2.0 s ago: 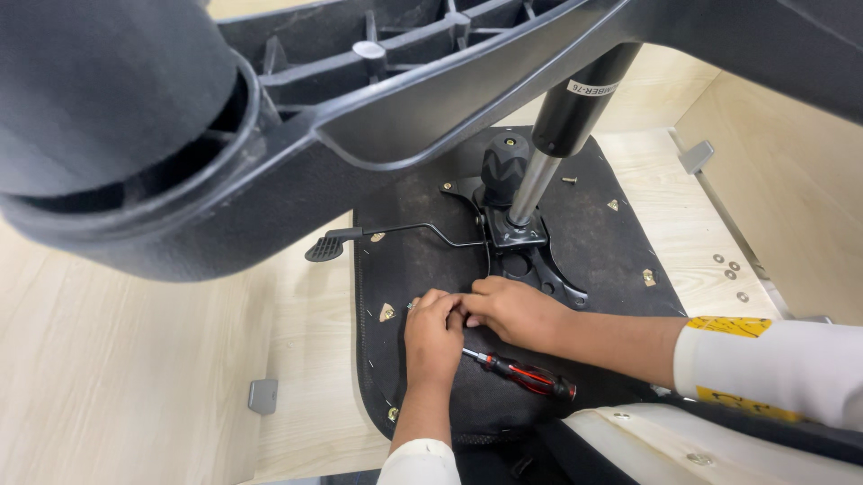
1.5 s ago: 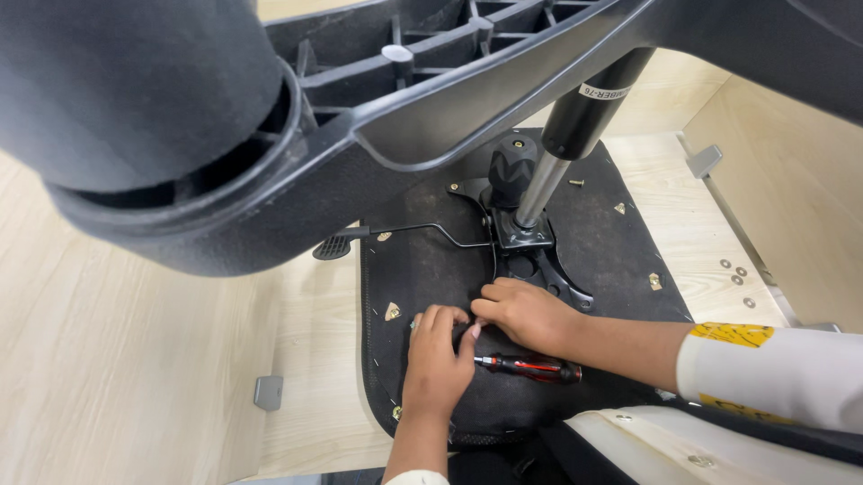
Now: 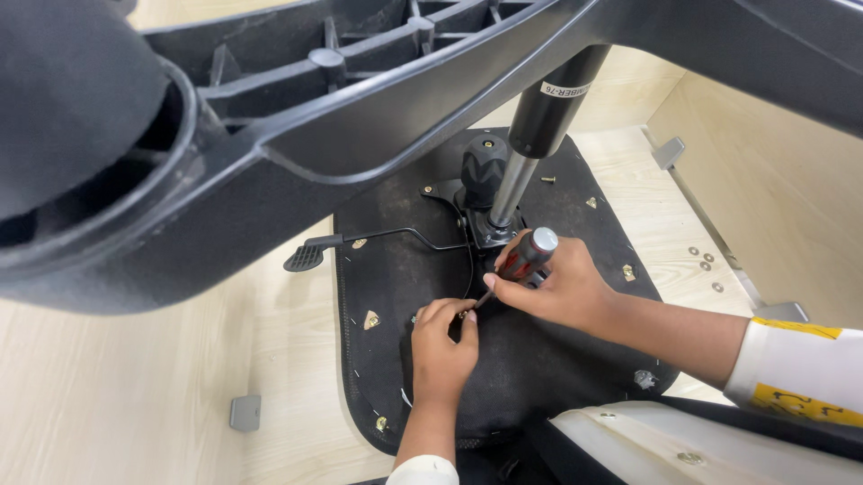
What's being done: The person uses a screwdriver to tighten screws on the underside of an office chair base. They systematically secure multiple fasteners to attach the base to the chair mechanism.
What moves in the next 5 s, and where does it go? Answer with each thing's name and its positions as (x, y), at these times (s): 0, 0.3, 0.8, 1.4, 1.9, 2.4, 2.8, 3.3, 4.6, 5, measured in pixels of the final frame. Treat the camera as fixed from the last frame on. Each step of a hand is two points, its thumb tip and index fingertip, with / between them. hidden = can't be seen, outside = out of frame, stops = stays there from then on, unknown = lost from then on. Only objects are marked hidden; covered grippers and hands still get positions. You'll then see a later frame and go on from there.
red and black screwdriver: (516, 267) (513, 276) (514, 278) (508, 280) (500, 289) (489, 276) (484, 285) (497, 294) (525, 283) (522, 283)
right hand: (494, 283)/(509, 269) (488, 295)/(497, 276) (489, 297)/(496, 279) (481, 302)/(491, 283) (473, 316)/(485, 296) (461, 296)/(487, 287) (472, 311)/(456, 253) (512, 309)/(507, 295) (527, 297)/(529, 287) (526, 297)/(525, 286)

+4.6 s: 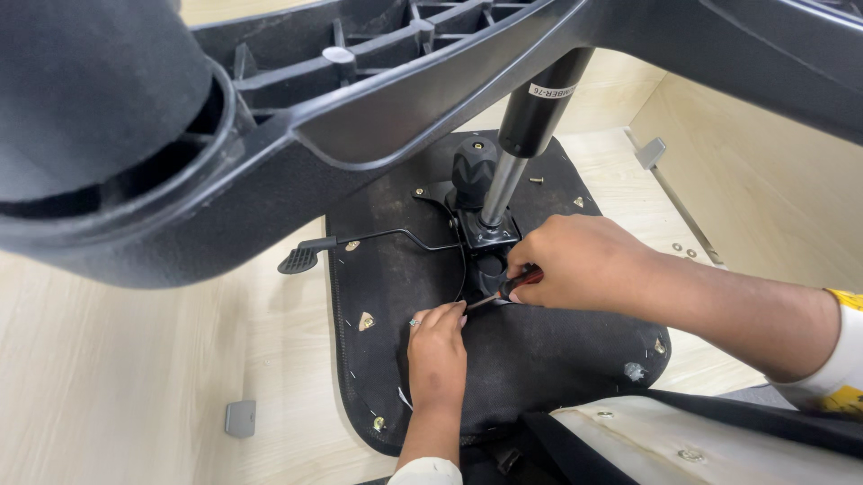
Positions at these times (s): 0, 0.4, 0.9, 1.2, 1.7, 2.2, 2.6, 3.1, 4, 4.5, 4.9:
red and black screwdriver: (518, 282) (516, 282) (513, 281) (514, 285) (516, 293) (516, 297) (519, 289) (523, 278) (521, 278) (510, 280) (502, 290)
left hand: (459, 319)/(461, 304) (460, 315)/(456, 306) (459, 317)/(456, 311) (461, 318)/(455, 311) (460, 318)/(454, 313) (462, 317)/(457, 314) (461, 318)/(458, 316) (461, 321)/(453, 310) stops

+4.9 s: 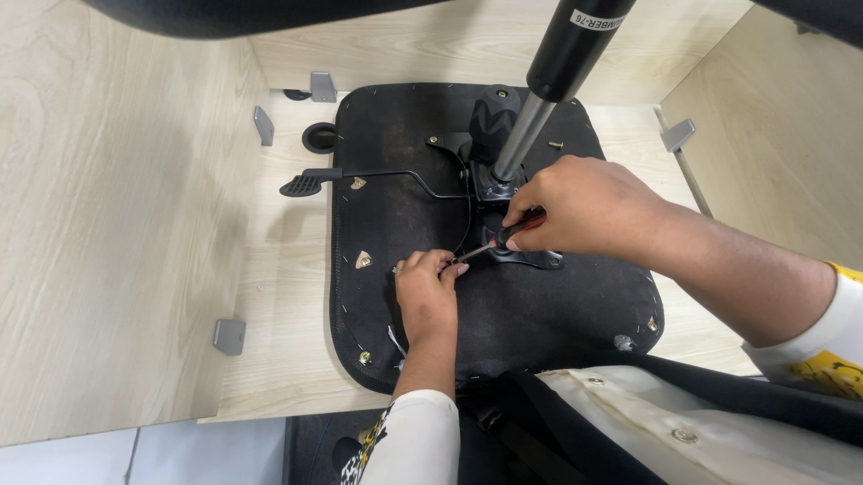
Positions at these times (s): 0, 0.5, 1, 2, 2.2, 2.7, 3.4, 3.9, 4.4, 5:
red and black screwdriver: (512, 233) (505, 230) (487, 216) (496, 214) (507, 212) (492, 224) (497, 218) stops
left hand: (461, 267)/(451, 260) (463, 268)/(453, 256) (454, 262)/(454, 257) (468, 251)/(472, 248) (468, 252)/(471, 248) (467, 256)/(464, 249) stops
right hand: (517, 244)/(520, 229) (514, 240)/(514, 227) (501, 222)/(490, 208) (491, 209)/(505, 197) (503, 239)/(488, 189) (492, 211)/(522, 207) (501, 248)/(490, 206) (493, 216)/(509, 212) (503, 247)/(502, 225) (495, 239)/(500, 220)

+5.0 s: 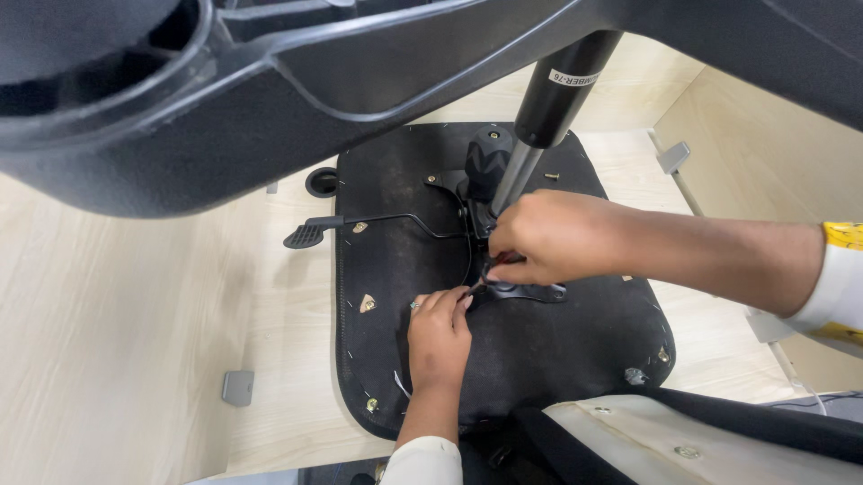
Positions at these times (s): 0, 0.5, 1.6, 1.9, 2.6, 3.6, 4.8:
right hand: (496, 281)/(500, 261) (509, 283)/(497, 259) (498, 286)/(486, 253) (490, 265)/(511, 257) (494, 268)/(512, 256) (503, 290)/(509, 270) (493, 298)/(473, 252)

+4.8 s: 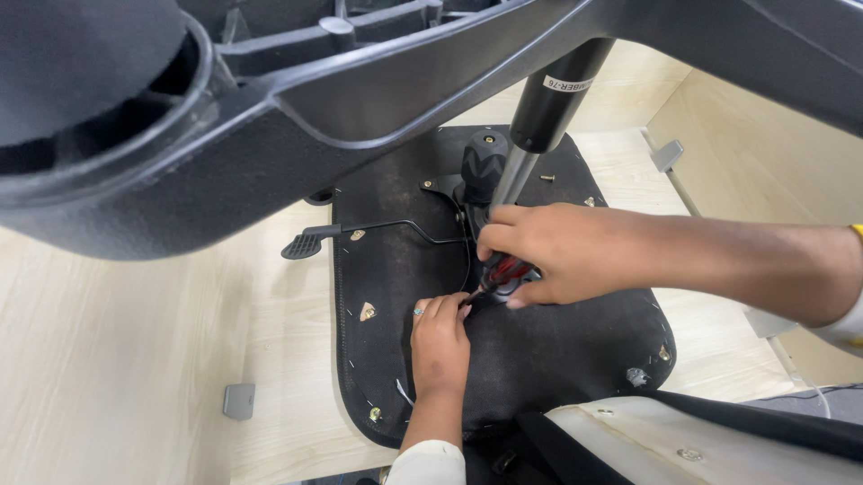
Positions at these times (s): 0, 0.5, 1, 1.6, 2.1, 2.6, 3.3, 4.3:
right hand: (495, 307)/(474, 261) (498, 278)/(518, 267) (487, 270)/(523, 259) (501, 294)/(498, 275) (520, 297)/(503, 273) (493, 305)/(500, 285) (510, 309)/(491, 268) (501, 295)/(504, 273)

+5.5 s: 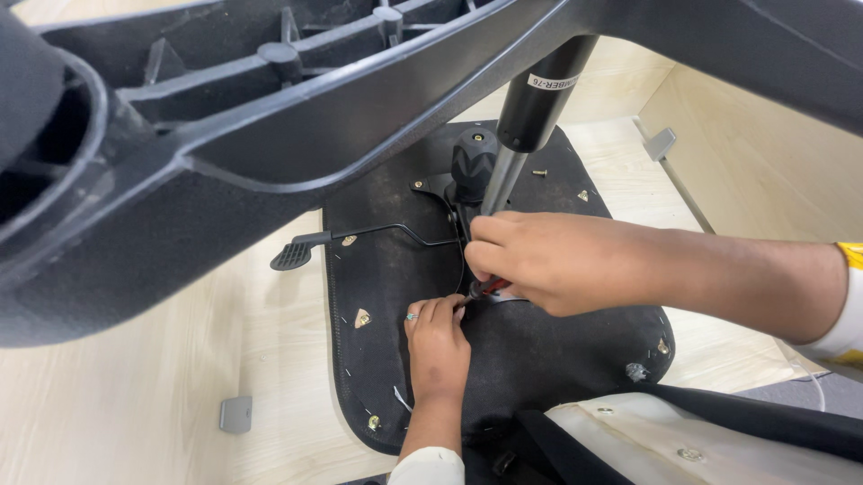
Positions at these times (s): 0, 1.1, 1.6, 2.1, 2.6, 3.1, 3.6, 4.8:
red and black screwdriver: (489, 284) (527, 288) stops
left hand: (459, 309)/(461, 302) (467, 313)/(447, 284) (465, 314)/(451, 297) (462, 310)/(450, 301) (464, 309)/(452, 300) (465, 311)/(461, 302) (453, 317)/(456, 300) (465, 310)/(448, 303)
right hand: (504, 299)/(499, 281) (547, 264)/(552, 287) (545, 271)/(557, 294) stops

